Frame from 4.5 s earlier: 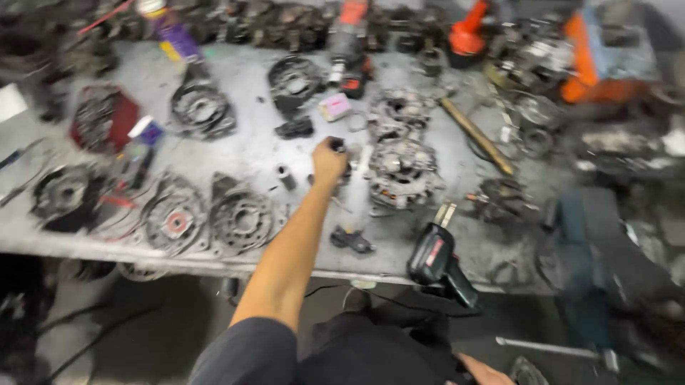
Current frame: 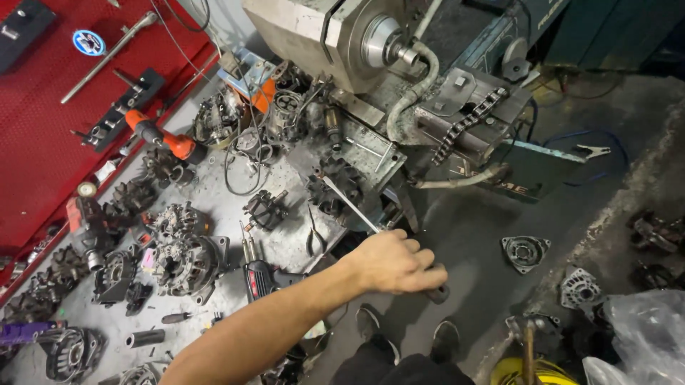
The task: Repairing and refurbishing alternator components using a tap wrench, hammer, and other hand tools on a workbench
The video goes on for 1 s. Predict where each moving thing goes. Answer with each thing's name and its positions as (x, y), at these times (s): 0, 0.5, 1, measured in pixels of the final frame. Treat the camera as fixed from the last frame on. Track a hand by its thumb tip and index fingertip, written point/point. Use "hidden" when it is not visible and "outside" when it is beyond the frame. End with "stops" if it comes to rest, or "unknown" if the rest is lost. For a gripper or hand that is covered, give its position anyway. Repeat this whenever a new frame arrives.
left hand: (435, 281)/(437, 273) (436, 268)/(435, 267) (426, 259)/(418, 262)

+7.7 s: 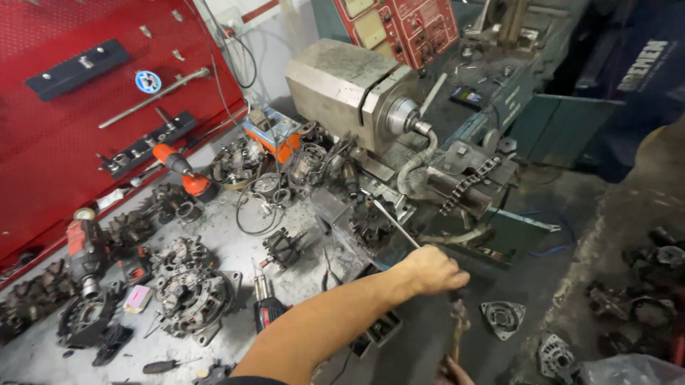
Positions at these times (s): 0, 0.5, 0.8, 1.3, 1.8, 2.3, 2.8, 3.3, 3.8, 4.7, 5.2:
long flathead screwdriver with dark handle: (416, 246) (421, 262) (419, 261) (407, 258) (416, 271) (415, 271) (410, 270) (411, 271) (408, 267) stops
wooden-handled ball-peen hammer: hidden (473, 355) (469, 355) (462, 363) (454, 374) (449, 376) outside (448, 379) (451, 384) outside (446, 370)
left hand: (456, 279)/(453, 276) (457, 296)/(463, 295) (454, 300)/(456, 295) (439, 288)/(434, 288) (447, 306)/(451, 305) (446, 306)/(444, 305) (443, 306)/(440, 304) (444, 309)/(439, 306) (438, 302)/(434, 304) (437, 304)/(432, 304) (437, 300)/(433, 299)

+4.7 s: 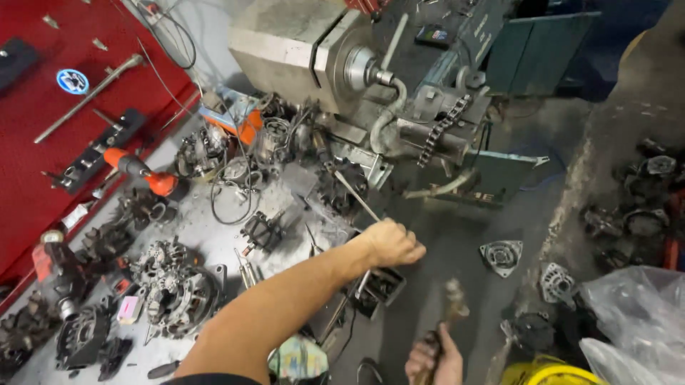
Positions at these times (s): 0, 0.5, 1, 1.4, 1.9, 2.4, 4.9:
long flathead screwdriver with dark handle: (378, 219) (378, 217) (377, 218) (376, 217) (378, 217) (381, 214) (224, 327)
wooden-handled ball-peen hammer: (446, 323) (434, 309) (429, 312) (446, 310) (435, 301) (454, 306) (382, 282)
left hand: (413, 249)/(408, 250) (413, 246)/(408, 246) (405, 246)/(404, 247) (407, 247)/(404, 248) (409, 245)/(405, 246) (414, 241)/(410, 244) (242, 331)/(232, 321)
right hand: (441, 323)/(434, 342) (432, 322)/(424, 338) (428, 317)/(424, 333) (439, 313)/(434, 331) (434, 318)/(426, 335) (451, 316)/(454, 313) (389, 304)/(379, 273)

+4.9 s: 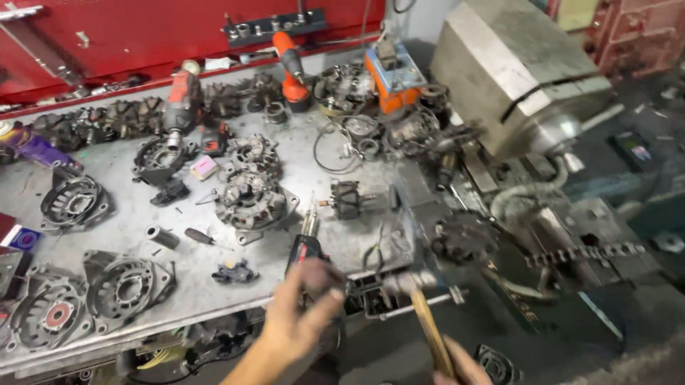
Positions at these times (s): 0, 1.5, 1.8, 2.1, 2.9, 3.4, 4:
long flathead screwdriver with dark handle: (319, 276) (306, 165) stops
wooden-handled ball-peen hammer: (427, 326) (359, 181) stops
small black slip ring piece: hidden hidden (533, 171) (488, 214) (315, 383) (452, 353) (573, 277)
right hand: (428, 355)/(434, 320) (489, 177)/(494, 178) (518, 179)/(536, 169) (450, 313)/(440, 302) outside (437, 328)/(442, 357) (550, 264)/(556, 287)

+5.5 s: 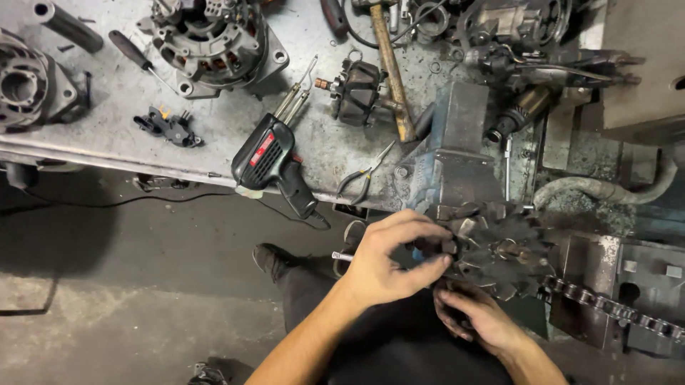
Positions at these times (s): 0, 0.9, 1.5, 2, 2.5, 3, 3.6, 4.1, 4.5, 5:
needle-nose pliers: (364, 175) (364, 175) (361, 154) (323, 257) (332, 323) (358, 303) (386, 262) (391, 270) (361, 244) (384, 259)
small black slip ring piece: (454, 305) (342, 184) (297, 112) stops
left hand: (450, 258)/(448, 235) (283, 206)/(283, 205) (246, 209)/(247, 207) (284, 221)/(298, 210) (436, 247)/(440, 238) (381, 192)/(382, 183) (272, 178)/(272, 176) (262, 174)/(261, 170) (262, 169)/(262, 168) (272, 183)/(270, 182)
right hand: (438, 294)/(440, 303) (340, 196)/(339, 173) (339, 162)/(374, 148) (318, 249)/(323, 235) (333, 321)/(338, 301) (353, 302)/(346, 285) (384, 260)/(380, 250) (390, 266)/(383, 266) (355, 244)/(348, 237) (382, 252)/(371, 242)

